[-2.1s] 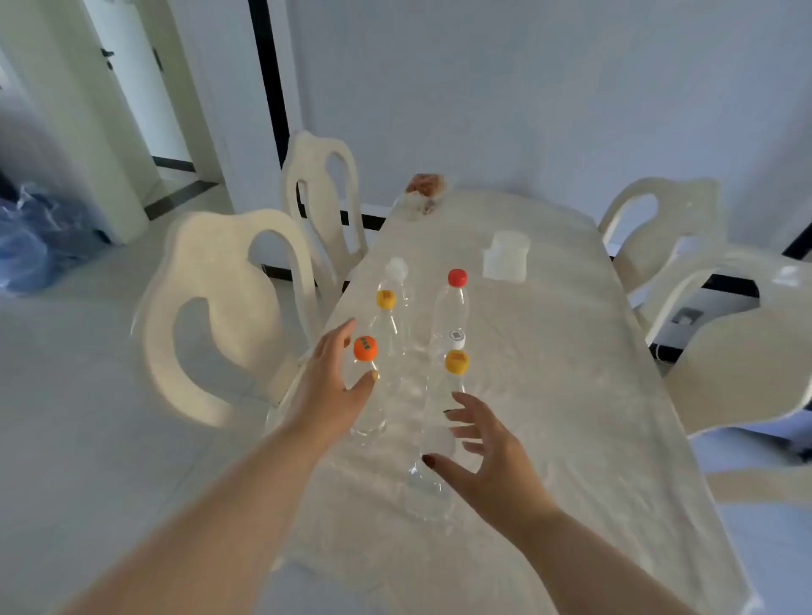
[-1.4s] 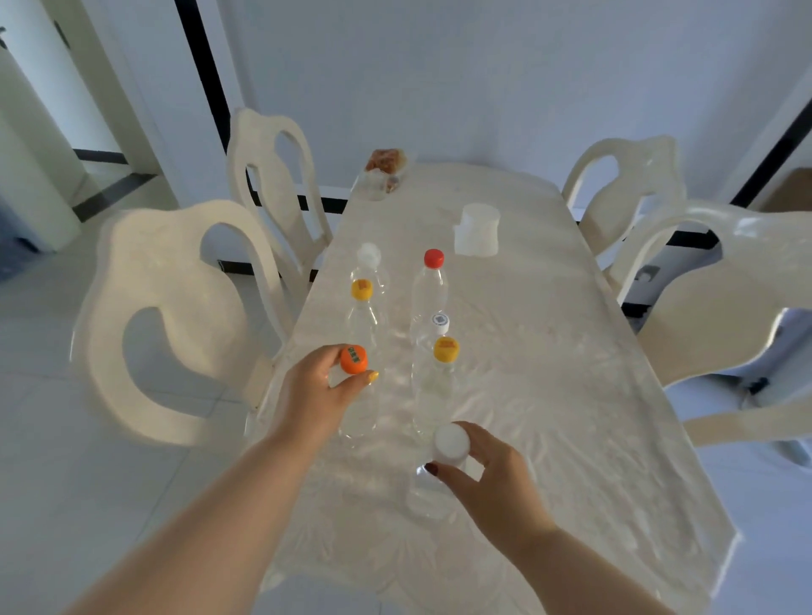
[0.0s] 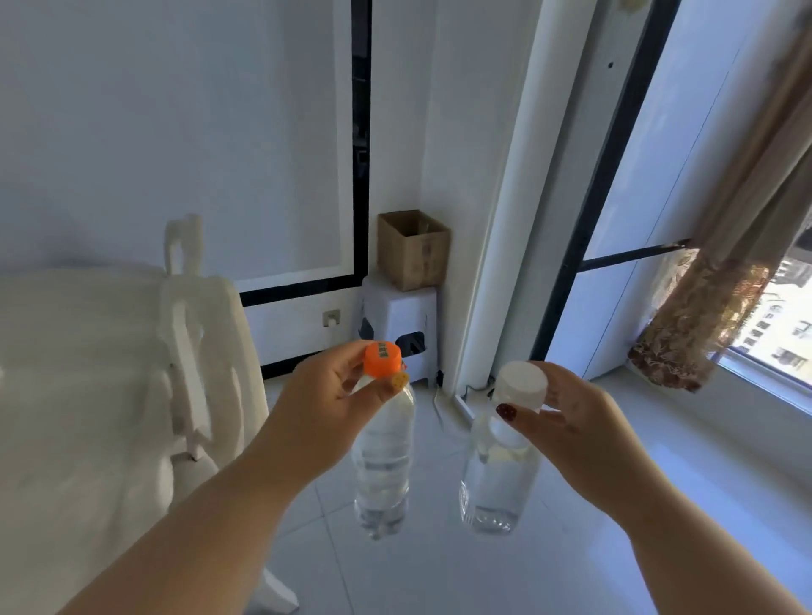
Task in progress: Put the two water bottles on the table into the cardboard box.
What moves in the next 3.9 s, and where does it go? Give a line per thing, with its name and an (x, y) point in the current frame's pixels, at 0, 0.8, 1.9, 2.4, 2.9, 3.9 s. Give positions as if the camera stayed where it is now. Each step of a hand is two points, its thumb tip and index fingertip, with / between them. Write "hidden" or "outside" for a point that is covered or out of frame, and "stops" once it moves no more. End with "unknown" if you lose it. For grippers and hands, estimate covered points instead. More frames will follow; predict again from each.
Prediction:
clear bottle with orange cap: (383, 446) (449, 205) (404, 197) (396, 224) (395, 225) (398, 163)
clear bottle with wide white cap: (502, 454) (484, 213) (416, 205) (412, 229) (411, 236) (407, 166)
left hand: (407, 378)/(409, 365) (458, 187)/(450, 188) (409, 191)/(407, 188) (398, 219)/(396, 220) (395, 222)/(392, 221) (380, 161)/(371, 150)
right hand: (496, 413)/(498, 387) (479, 203)/(480, 192) (417, 199)/(415, 195) (413, 225)/(411, 222) (416, 229)/(411, 229) (402, 150)/(407, 138)

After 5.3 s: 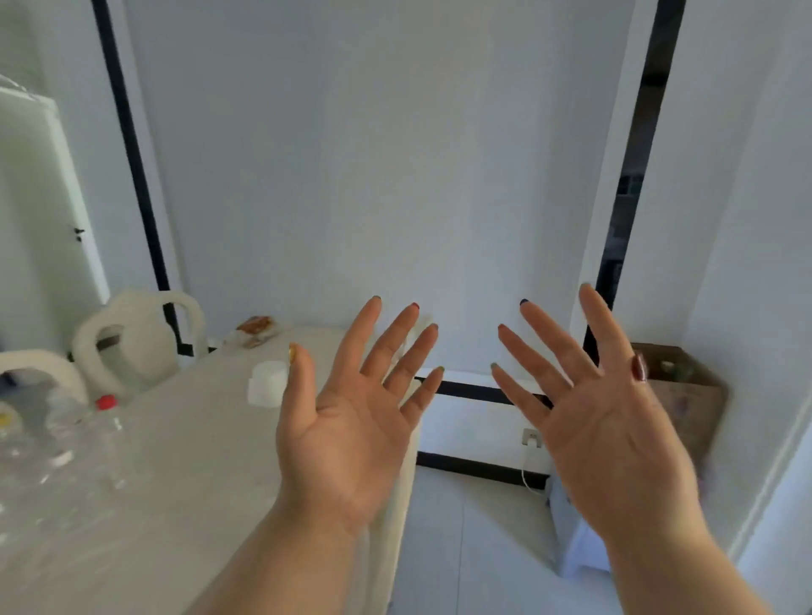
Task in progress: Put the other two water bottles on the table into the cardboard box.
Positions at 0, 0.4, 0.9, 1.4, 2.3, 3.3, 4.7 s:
clear bottle with yellow cap: (13, 454) (13, 454) (13, 454) (13, 454) outside outside (690, 421)
clear bottle with yellow cap: hidden outside outside outside outside outside (804, 456)
left hand: (315, 335)/(386, 303) outside outside outside (10, 438)/(15, 433) outside (718, 391)/(713, 377)
right hand: (613, 353)/(580, 284) outside outside outside outside outside (808, 408)/outside

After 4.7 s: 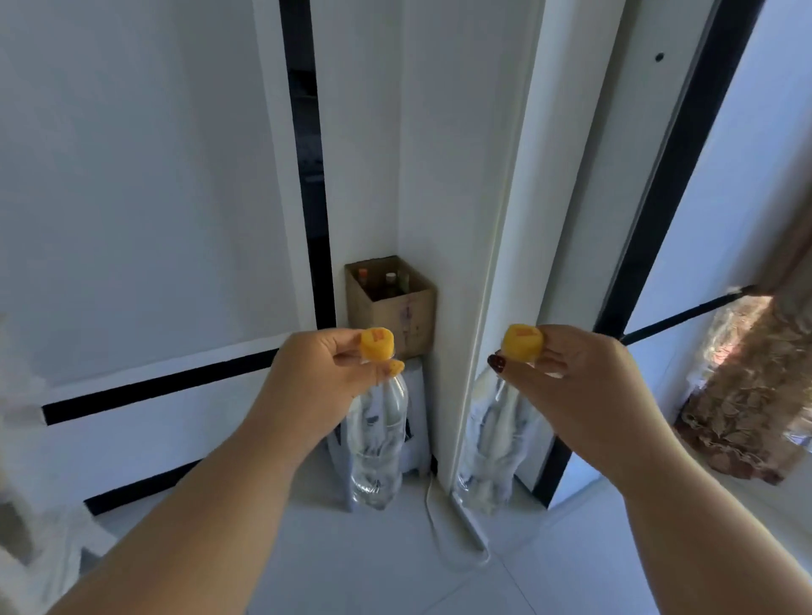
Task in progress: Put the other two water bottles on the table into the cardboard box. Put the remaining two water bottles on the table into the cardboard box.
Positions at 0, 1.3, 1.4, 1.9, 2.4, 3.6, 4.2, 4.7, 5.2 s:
clear bottle with yellow cap: (377, 425) (376, 262) (373, 273) (373, 293) (373, 293) (344, 209) hidden hidden hidden
clear bottle with yellow cap: (499, 425) (395, 262) (395, 274) (397, 293) (397, 298) (353, 209) hidden hidden hidden
left hand: (400, 365)/(394, 341) (379, 248)/(376, 247) (378, 261)/(374, 259) (372, 283)/(372, 285) (374, 285)/(371, 279) (328, 202)/(304, 157) (217, 158)/(192, 128) unknown
right hand: (494, 362)/(498, 356) (392, 245)/(396, 247) (392, 259)/(394, 260) (397, 280)/(397, 278) (399, 285)/(396, 281) (343, 184)/(361, 143) (384, 158)/(375, 117) unknown

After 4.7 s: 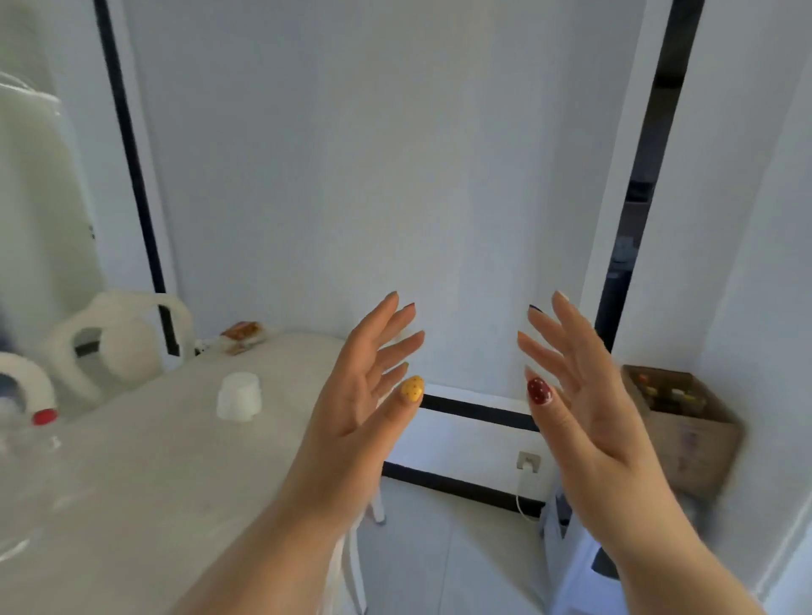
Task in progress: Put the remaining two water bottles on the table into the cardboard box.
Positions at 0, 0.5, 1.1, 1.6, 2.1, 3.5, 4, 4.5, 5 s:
clear bottle with translucent cap: hidden hidden (1, 445) (1, 445) outside outside outside (582, 524) (691, 374)
clear bottle with blue-printed white cap: hidden outside outside outside outside outside outside outside (772, 383)
left hand: (419, 374)/(395, 295) outside outside outside (4, 425)/(16, 416) outside outside (633, 498)/(625, 473) (707, 356)/(693, 344)
right hand: (541, 384)/(561, 296) outside outside outside outside outside outside (726, 574)/(735, 565) (769, 373)/(779, 363)

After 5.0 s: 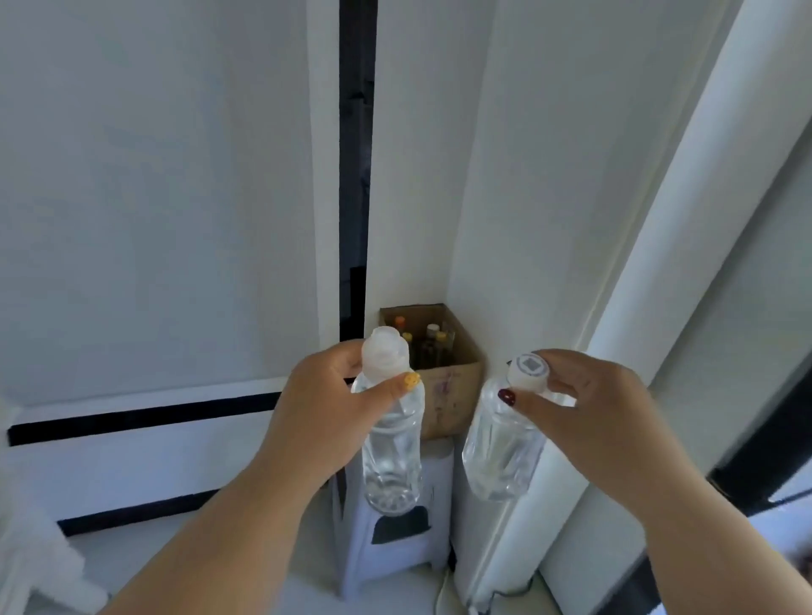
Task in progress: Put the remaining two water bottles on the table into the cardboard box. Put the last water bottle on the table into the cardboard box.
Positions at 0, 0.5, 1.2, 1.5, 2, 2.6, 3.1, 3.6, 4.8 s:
clear bottle with translucent cap: (391, 426) (417, 268) (419, 334) (417, 345) (417, 359) (419, 361) (414, 364) (414, 364) hidden
clear bottle with blue-printed white cap: (506, 431) (460, 289) (441, 357) (442, 373) (446, 379) (446, 379) (445, 327) hidden hidden
left hand: (416, 376)/(401, 345) (430, 258)/(427, 247) (430, 334)/(423, 324) (424, 344)/(419, 343) (413, 359)/(412, 361) (409, 365)/(413, 364) (411, 302)/(397, 282) (308, 278)/(302, 239) unknown
right hand: (502, 396)/(515, 381) (464, 276)/(465, 270) (444, 344)/(446, 349) (447, 361)/(447, 364) (452, 368)/(451, 370) (452, 370)/(450, 372) (432, 294)/(435, 280) (366, 285)/(385, 244) unknown

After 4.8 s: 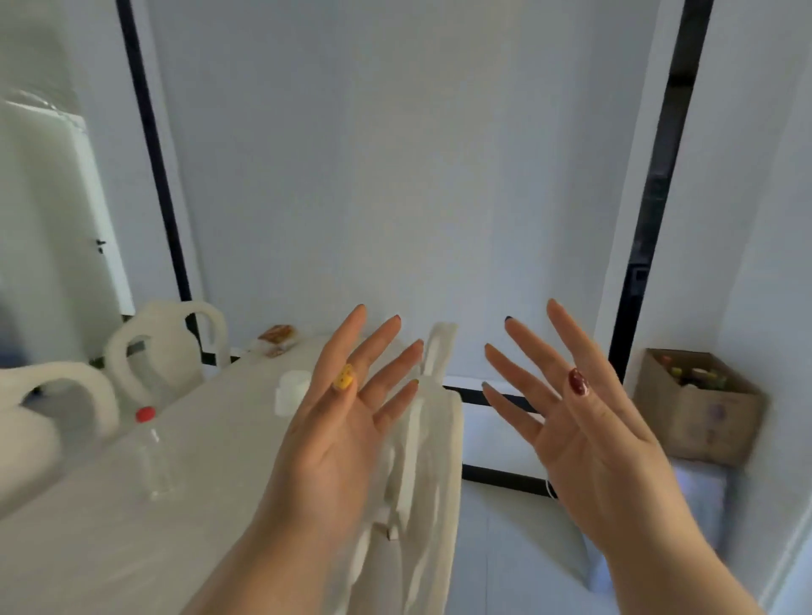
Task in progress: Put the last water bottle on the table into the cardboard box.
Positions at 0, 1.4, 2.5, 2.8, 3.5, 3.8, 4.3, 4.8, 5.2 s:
ribbed clear bottle with red cap: (155, 454) (155, 454) (92, 421) (88, 448) outside outside outside (811, 350) (751, 324)
left hand: (373, 372)/(367, 310) (1, 432)/(44, 420) (84, 444)/(113, 470) (102, 455)/(123, 496) outside outside (681, 438)/(729, 458) (727, 372)/(734, 371) (708, 342)/(709, 335)
right hand: (566, 386)/(549, 305) (103, 417)/(148, 397) (59, 372)/(92, 381) (48, 397)/(79, 399) outside outside outside outside (754, 293)/(762, 298)

